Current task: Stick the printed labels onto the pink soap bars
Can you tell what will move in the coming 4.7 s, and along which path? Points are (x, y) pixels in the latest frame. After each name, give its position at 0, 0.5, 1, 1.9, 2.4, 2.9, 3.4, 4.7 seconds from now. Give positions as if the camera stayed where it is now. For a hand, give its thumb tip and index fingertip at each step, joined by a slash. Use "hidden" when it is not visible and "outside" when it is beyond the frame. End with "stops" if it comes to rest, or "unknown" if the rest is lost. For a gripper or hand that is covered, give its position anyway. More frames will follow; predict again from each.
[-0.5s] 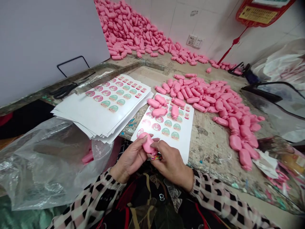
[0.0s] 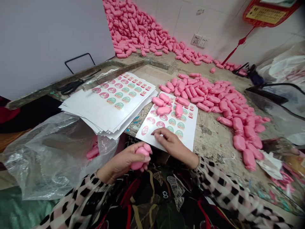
pink soap bar: (141, 157) (144, 148) (145, 148) (146, 148) (143, 148) (141, 136) (147, 139) (157, 143)
pink oval label sticker: (144, 130) (144, 130) (144, 130) (144, 130) (148, 128) (146, 132) (149, 139) (157, 146)
left hand: (151, 157)/(150, 153) (145, 148)/(147, 136) (146, 147)/(150, 135) (145, 147)/(150, 134) (144, 148)/(148, 136) (140, 120)/(147, 124) (147, 122)/(155, 129) (161, 135)/(161, 134)
right hand: (155, 137)/(152, 137) (153, 128)/(153, 129) (151, 129)/(152, 131) (147, 128)/(151, 130) (151, 126)/(156, 127) (152, 130)/(157, 130) (153, 137)/(158, 138) (159, 133)/(160, 139)

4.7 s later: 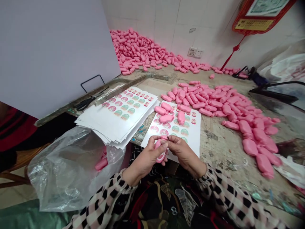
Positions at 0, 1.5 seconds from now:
left hand: (164, 142)/(165, 141) (116, 145)/(116, 138)
right hand: (162, 140)/(164, 146) (187, 129)/(188, 126)

